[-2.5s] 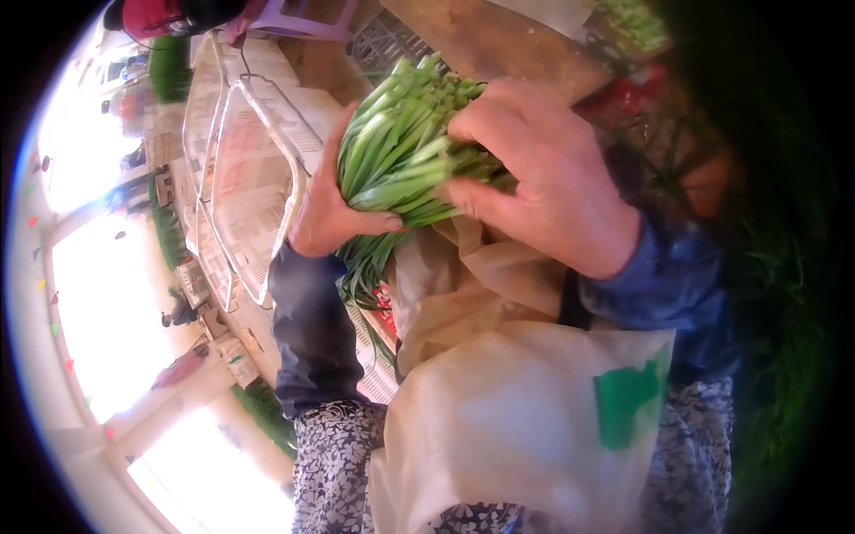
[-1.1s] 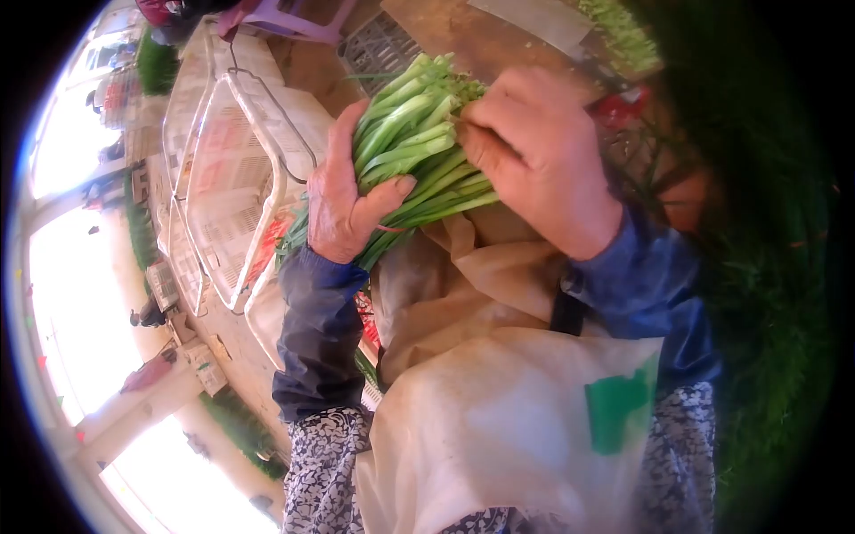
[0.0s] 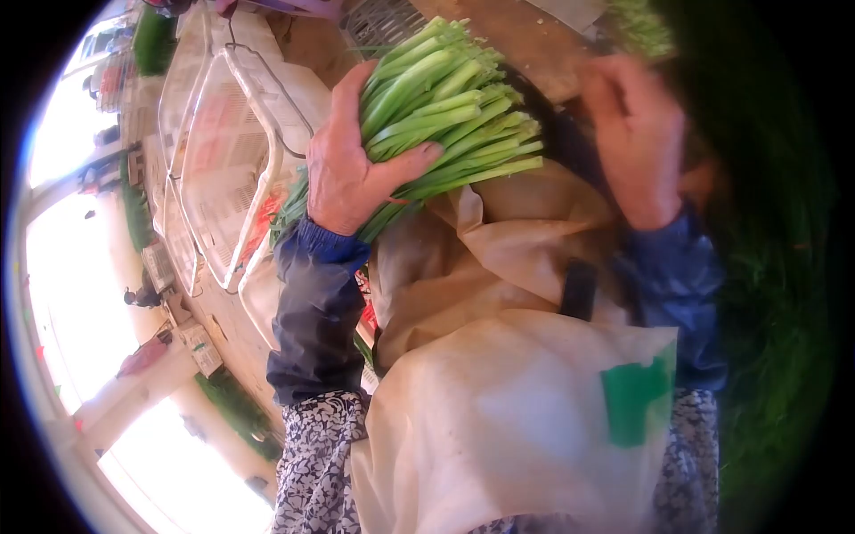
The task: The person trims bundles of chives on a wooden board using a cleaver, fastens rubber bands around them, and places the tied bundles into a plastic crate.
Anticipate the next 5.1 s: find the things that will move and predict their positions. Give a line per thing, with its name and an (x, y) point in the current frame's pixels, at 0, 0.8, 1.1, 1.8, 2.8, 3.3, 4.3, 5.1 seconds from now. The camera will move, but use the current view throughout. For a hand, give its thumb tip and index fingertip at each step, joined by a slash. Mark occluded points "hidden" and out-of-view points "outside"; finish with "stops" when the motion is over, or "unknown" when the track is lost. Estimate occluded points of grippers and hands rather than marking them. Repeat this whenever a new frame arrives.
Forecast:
tied bundle of green chives: (401, 144) (401, 146) (399, 144) (402, 134) (389, 110) (443, 37) (450, 40) (404, 63)
steel cleaver: (570, 12) (570, 12) (570, 12) (570, 12) (570, 12) outside outside outside
left hand: (431, 149)/(378, 66) (420, 135)/(375, 56) (425, 141)/(376, 53) (440, 183)/(370, 54) (402, 149)/(338, 46) (482, 64)/outside (532, 42)/outside (543, 38)/outside
right hand: (578, 87)/(589, 79) (574, 124)/(587, 124) (515, 122)/(512, 94) (672, 100)/(657, 84) (601, 67)/(594, 41) (627, 44)/(629, 24) (612, 38)/(626, 55) (592, 35)/(604, 38)

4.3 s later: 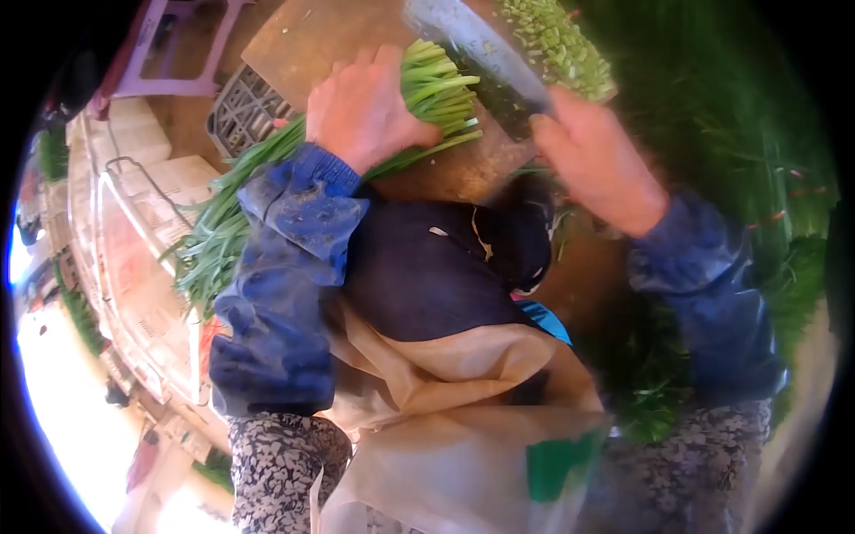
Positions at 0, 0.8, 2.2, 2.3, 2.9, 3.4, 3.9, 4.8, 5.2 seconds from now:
tied bundle of green chives: (327, 154) (284, 185) (268, 423) (298, 405) (274, 442) (282, 413) (364, 306) (362, 363) (393, 312)
steel cleaver: (484, 59) (462, 19) (396, 19) stops
left hand: (428, 128)/(401, 63) (442, 121)/(389, 51) (249, 335)/(243, 318) (240, 382)/(223, 366) (299, 485)/(204, 496) (312, 404)/(235, 401) (310, 403)/(294, 404) (283, 459)/(252, 436) (322, 265)/(265, 151)
right hand: (537, 123)/(554, 134) (506, 105)/(521, 99) (298, 404)/(230, 392) (319, 384)/(262, 375) (316, 472)/(308, 450) (315, 449)/(320, 439) (307, 468)/(320, 453) (374, 495)/(365, 474) (379, 451)/(388, 443)

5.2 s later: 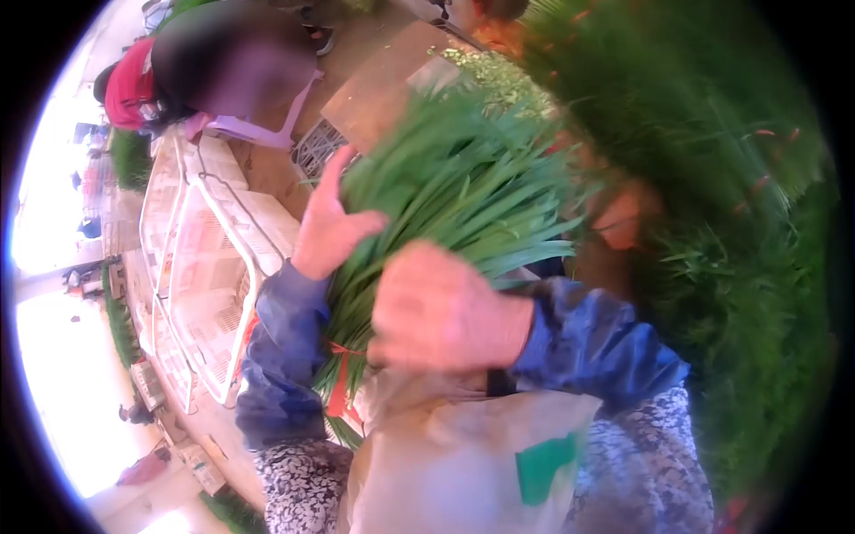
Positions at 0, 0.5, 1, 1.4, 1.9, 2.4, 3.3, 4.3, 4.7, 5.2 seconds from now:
tied bundle of green chives: (421, 234) (386, 256) (335, 301) (263, 337) (345, 354) (359, 348) (307, 353) (120, 362) (223, 396) (371, 334)
left hand: (379, 215)/(353, 147) (302, 215)/(272, 165) (290, 376)/(277, 360) (275, 381)/(275, 364) (293, 384)/(337, 351) (296, 397)/(330, 358) (327, 410)/(317, 384) (186, 436)/(119, 334) (206, 417)/(177, 307) (368, 296)/(350, 260)
right hand: (392, 352)/(401, 330) (448, 332)/(412, 280) (368, 304)/(292, 289) (312, 312)/(214, 324) (318, 339)/(296, 339) (272, 393)/(282, 390) (339, 354)/(263, 328) (190, 408)/(82, 314) (341, 401)/(266, 342) (415, 277)/(390, 280)

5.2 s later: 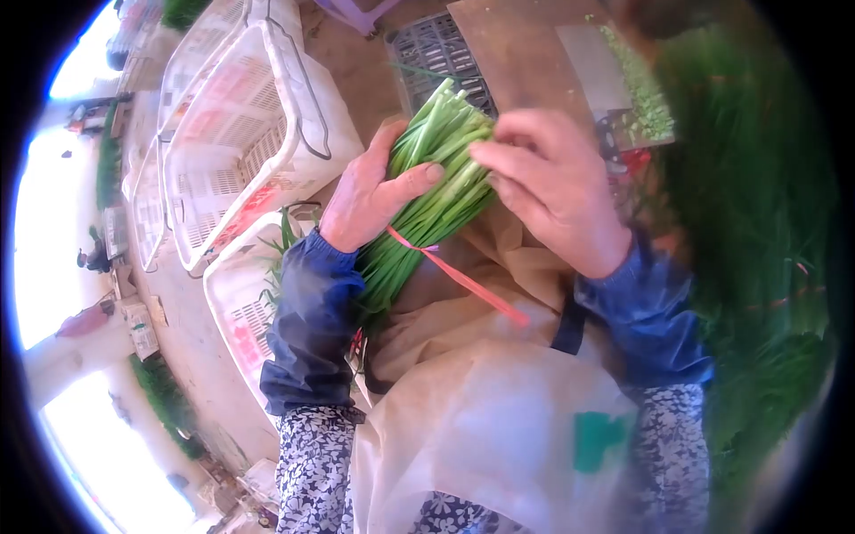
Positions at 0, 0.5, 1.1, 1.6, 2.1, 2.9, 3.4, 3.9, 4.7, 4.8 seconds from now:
tied bundle of green chives: (407, 214) (428, 209) (410, 194) (357, 202) (132, 209) (281, 317) (305, 314) (368, 327) stops
left hand: (436, 167)/(414, 129) (470, 150)/(462, 92) (433, 219)/(380, 113) (372, 215)/(339, 117) (104, 291)/(97, 204) (261, 349)/(296, 308) (305, 354)/(302, 329) (375, 375)/(360, 359) (401, 378)/(381, 369) (397, 374)/(375, 366)
right hand: (509, 167)/(489, 154) (501, 164)/(496, 153) (532, 92)/(516, 83) (518, 96)/(517, 56) (196, 282)/(140, 116) (255, 291)/(219, 317) (334, 172)/(299, 155) (355, 167)/(342, 156) (329, 189)/(321, 179) (332, 187)/(325, 177)

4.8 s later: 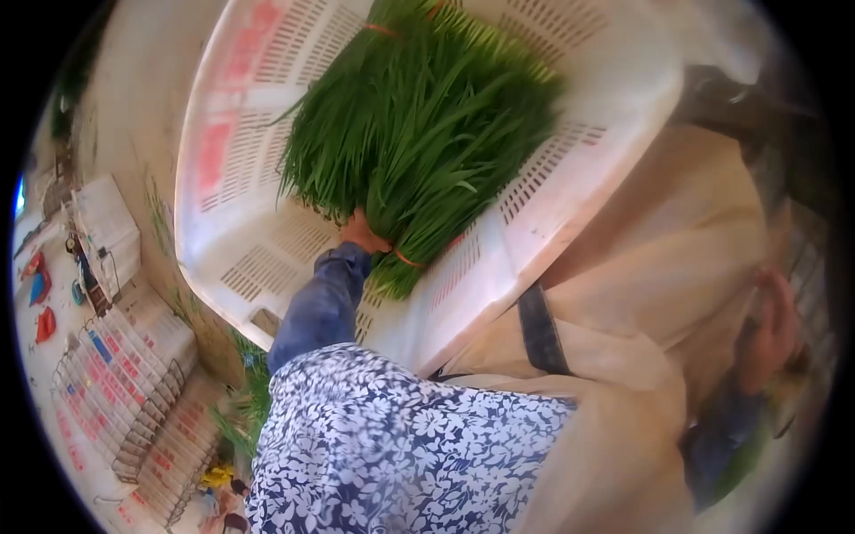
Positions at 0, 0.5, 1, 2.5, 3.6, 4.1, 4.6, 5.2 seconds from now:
tied bundle of green chives: (421, 174) (527, 116) stops
tied bundle of green chives: hidden hidden (678, 462) (760, 494) hidden (822, 356) (808, 321) (787, 240)
steel cleaver: (751, 317) (751, 317) (751, 317) (751, 317) (751, 317) (751, 317) (755, 327) (742, 380)
left hand: (388, 243)/(363, 206) (467, 156)/(450, 124) (514, 63)/(508, 39) unknown
right hand: (769, 296)/(772, 271) (769, 371)/(783, 358) (669, 419)/(682, 418) unknown

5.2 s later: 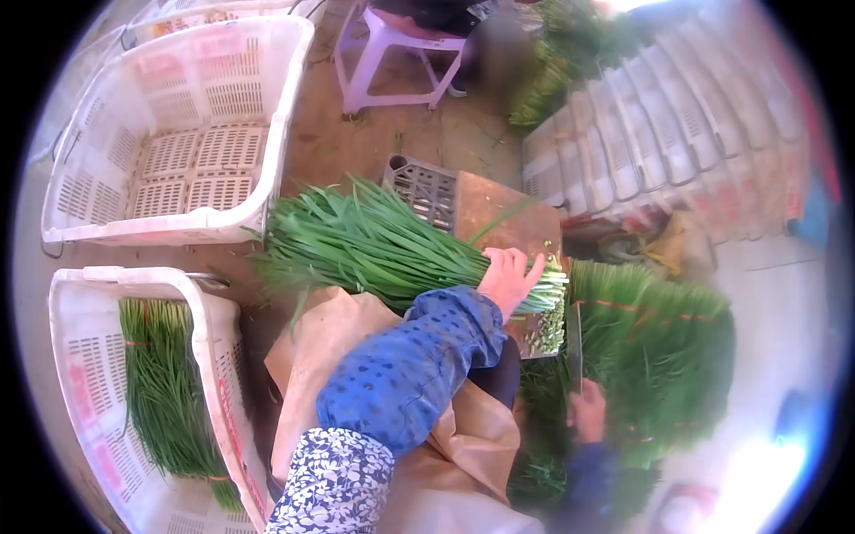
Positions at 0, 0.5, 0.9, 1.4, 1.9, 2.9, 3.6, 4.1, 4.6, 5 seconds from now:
tied bundle of green chives: (414, 260) (445, 265) (477, 270) (467, 269) (456, 266) (485, 282) (500, 286) (497, 294) (503, 304) (498, 305)
steel cleaver: (574, 347) (576, 323) (582, 318) (567, 307) (562, 293) (550, 311) (559, 300) (548, 310) (563, 323) (572, 325)
left hand: (512, 287)/(538, 249) (500, 298)/(523, 234) (508, 315)/(546, 264) (505, 310)/(530, 270) (515, 300)/(531, 275) (519, 322)/(543, 292) (515, 314)/(529, 274) (515, 326)/(536, 287) (504, 327)/(533, 276) (497, 329)/(528, 292)
right hand: (571, 395)/(573, 384) (564, 367)/(559, 371) (570, 363)/(571, 361) (562, 344)/(566, 343) (561, 326)/(561, 330) (540, 350)/(539, 349) (552, 333)/(551, 335) (546, 345)/(543, 340) (548, 363)/(556, 354) (559, 348)/(565, 338)

